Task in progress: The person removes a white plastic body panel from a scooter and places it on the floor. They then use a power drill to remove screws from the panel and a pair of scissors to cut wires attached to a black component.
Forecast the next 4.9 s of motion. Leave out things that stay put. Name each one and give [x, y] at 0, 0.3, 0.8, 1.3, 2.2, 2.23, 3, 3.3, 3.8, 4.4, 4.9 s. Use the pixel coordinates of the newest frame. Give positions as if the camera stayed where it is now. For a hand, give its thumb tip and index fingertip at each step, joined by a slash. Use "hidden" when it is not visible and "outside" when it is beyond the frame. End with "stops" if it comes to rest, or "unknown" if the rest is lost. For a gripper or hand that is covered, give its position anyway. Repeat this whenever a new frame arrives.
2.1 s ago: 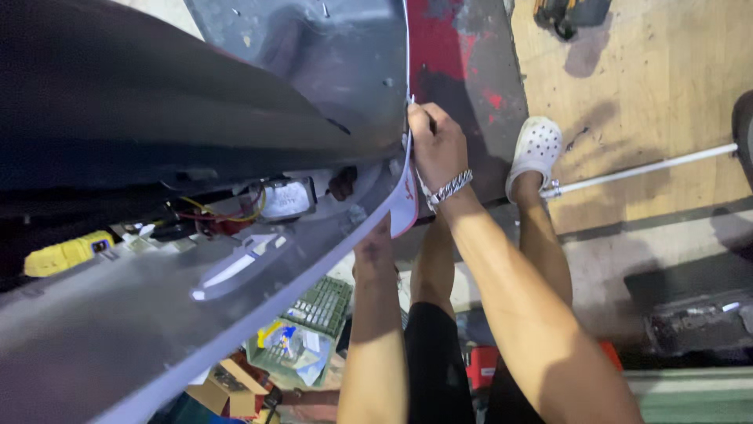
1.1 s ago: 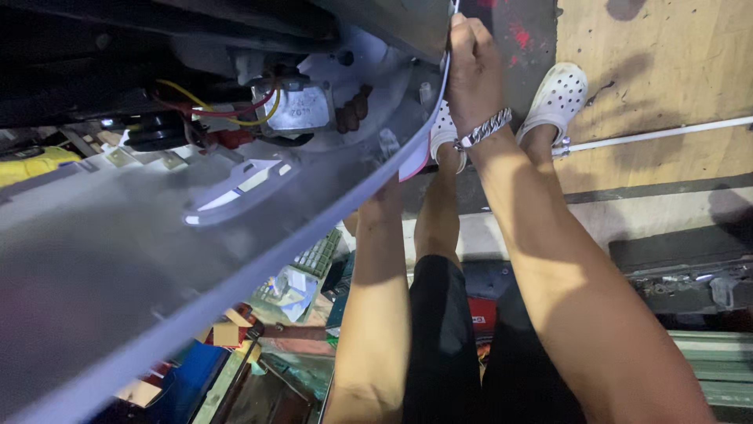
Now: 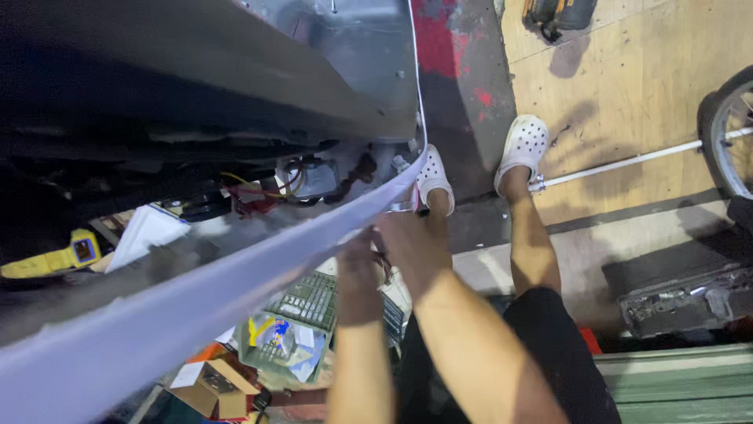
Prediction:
white body panel with pink cartoon stickers: [212, 280] [197, 331] [252, 304] [292, 289] [200, 177] [201, 176] [222, 186] stops
wire bundle with black sleeve and white connector: [253, 191] [253, 191] [253, 191] [253, 191] [253, 191] [253, 191] [253, 191] [253, 191] [163, 225] [131, 179] [117, 160]
left hand: [336, 219]/[349, 198] [333, 238]/[347, 217] [350, 284]/[364, 259] [321, 341]/[334, 314] [219, 206]/[233, 197] [220, 208]/[236, 198] [162, 302]/[180, 283] [18, 236]/outside outside [62, 325]/[28, 286] outside
right hand: [422, 149]/[399, 153] [409, 186]/[386, 188] [428, 253]/[392, 240] [400, 301]/[377, 278] [287, 205]/[284, 212] [288, 206]/[285, 214] [257, 298]/[260, 289] [162, 366]/[172, 338] outside/[2, 394] outside outside

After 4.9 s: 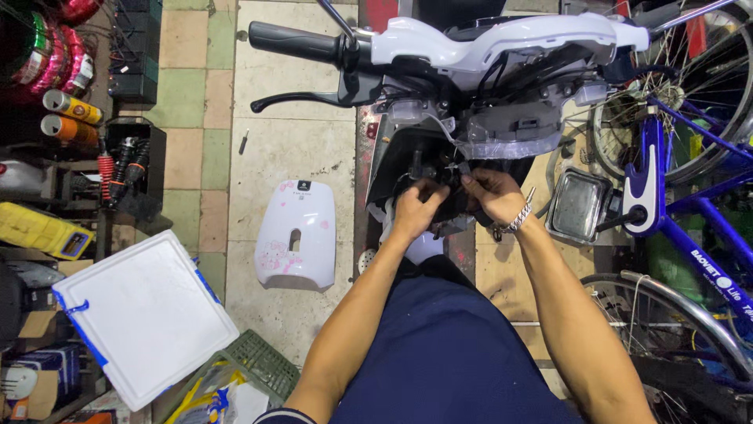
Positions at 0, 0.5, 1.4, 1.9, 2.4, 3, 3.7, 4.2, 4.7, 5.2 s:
white handlebar top cover: [500, 41] [500, 41] [500, 41] [500, 41] [497, 41] [494, 47] [489, 57] [487, 71] stops
wire bundle with black sleeve and white connector: [453, 177] [455, 183] [451, 194] [455, 190] [452, 188] [455, 185] [452, 176] [463, 181] [458, 183] [451, 185]
left hand: [448, 190]/[440, 188] [439, 184]/[435, 164] [427, 190]/[423, 175] [452, 151]/[448, 143] [449, 168]/[443, 151] [465, 217]/[468, 212] [449, 207]/[429, 190] [456, 256]/[451, 226] [436, 196]/[426, 185] [425, 172]/[418, 170]
right hand: [464, 179]/[465, 187] [476, 193]/[486, 191] [483, 206]/[481, 197] [528, 156]/[525, 146] [468, 85]/[492, 79] [486, 90]/[499, 76] [501, 74]/[515, 68] [457, 209]/[459, 205] [477, 209]/[479, 194] [481, 174]/[483, 178]

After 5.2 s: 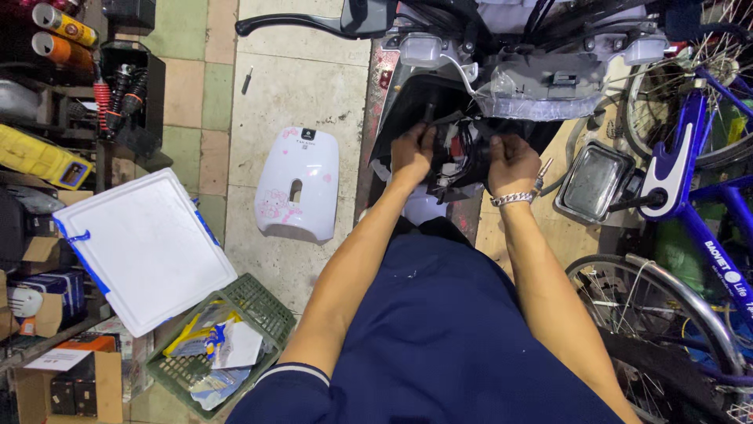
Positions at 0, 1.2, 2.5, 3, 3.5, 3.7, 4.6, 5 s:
wire bundle with black sleeve and white connector: [461, 148] [463, 149] [461, 133] [459, 136] [464, 134] [469, 122] [460, 134] [453, 133]
left hand: [434, 130]/[427, 128] [459, 148]/[459, 134] [450, 135]/[454, 121] [466, 143]/[472, 122] [467, 144]/[470, 107] [486, 111]/[483, 95] [454, 128]/[460, 116] [434, 144]/[439, 135]
right hand: [496, 139]/[497, 143] [484, 155]/[487, 153] [535, 33]/[546, 32] unknown

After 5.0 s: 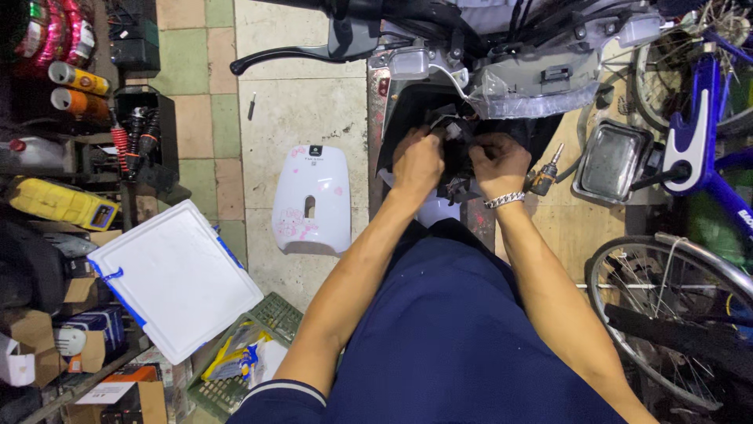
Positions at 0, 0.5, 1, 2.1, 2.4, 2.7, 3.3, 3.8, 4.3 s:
left hand: [438, 149]/[442, 139] [454, 136]/[453, 121] [456, 136]/[451, 119] [452, 167]/[453, 137] [452, 164]/[454, 134] [450, 162]/[455, 133] [449, 158]/[453, 135] [457, 153]/[451, 134] [453, 161]/[449, 140]
right hand: [476, 144]/[479, 140] [467, 140]/[476, 141] [475, 121]/[484, 116] [488, 128]/[499, 124] [487, 130]/[500, 130] [472, 142]/[477, 132] [465, 132]/[460, 140] [467, 130]/[462, 140] [462, 134]/[461, 144]

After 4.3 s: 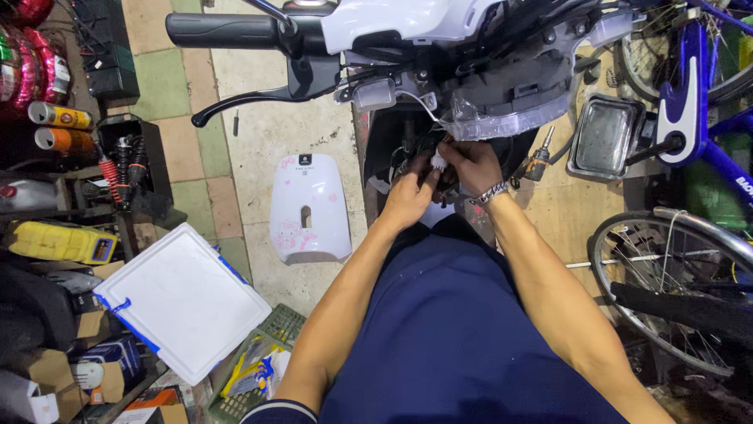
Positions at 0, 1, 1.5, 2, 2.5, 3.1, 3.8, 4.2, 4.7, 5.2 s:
wire bundle with black sleeve and white connector: [439, 160] [436, 164] [433, 158] hidden hidden [438, 173] [438, 166] [444, 156] [446, 174] [445, 164]
left hand: [435, 174]/[429, 153] [440, 183]/[430, 156] [433, 171]/[431, 149] [428, 165]/[427, 163] [424, 170]/[421, 170] [445, 176]/[436, 161] [436, 175]/[439, 149] [437, 169]/[438, 150] [435, 198]/[430, 177] [431, 187]/[419, 178]
right hand: [441, 147]/[442, 155] [440, 153]/[445, 145] [450, 156]/[447, 142] [448, 170]/[452, 158] [452, 175]/[449, 162] [449, 170]/[449, 159] [448, 149]/[451, 158] [454, 136]/[455, 133] [479, 121]/[480, 111] [452, 150]/[446, 149]

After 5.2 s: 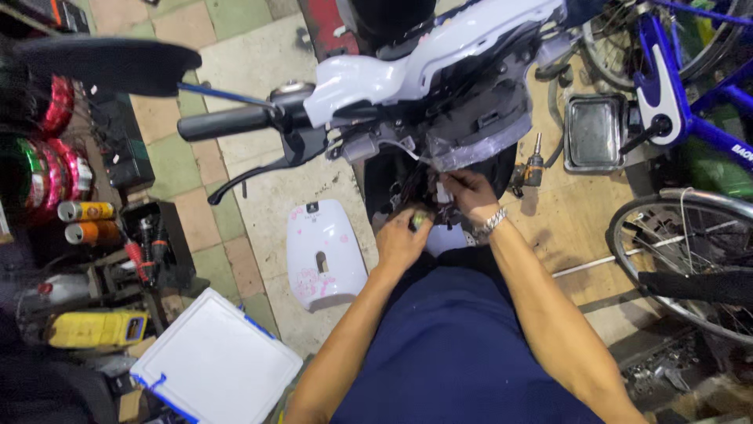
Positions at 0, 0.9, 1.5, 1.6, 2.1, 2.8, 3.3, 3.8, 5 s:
white handlebar top cover: [441, 53] [441, 53] [441, 53] [441, 53] [441, 53] [441, 53] [455, 33] [426, 29] outside
wire bundle with black sleeve and white connector: [438, 192] [429, 188] [431, 192] [434, 183] [435, 175] [454, 179] [442, 181] [435, 181] hidden
left hand: [429, 215]/[417, 210] [436, 192]/[428, 169] [428, 172]/[424, 165] [430, 162]/[423, 160] [418, 172]/[416, 165] [420, 177]/[412, 174] [457, 87]/[435, 82] [409, 46]/[414, 55] [404, 131]/[395, 124]
right hand: [442, 178]/[437, 178] [435, 179]/[444, 162] [441, 185]/[440, 179] [442, 188]/[441, 180] [448, 153]/[451, 151] [449, 153]/[442, 147] [440, 156]/[434, 151] [441, 158]/[439, 153] [439, 150]/[448, 135]

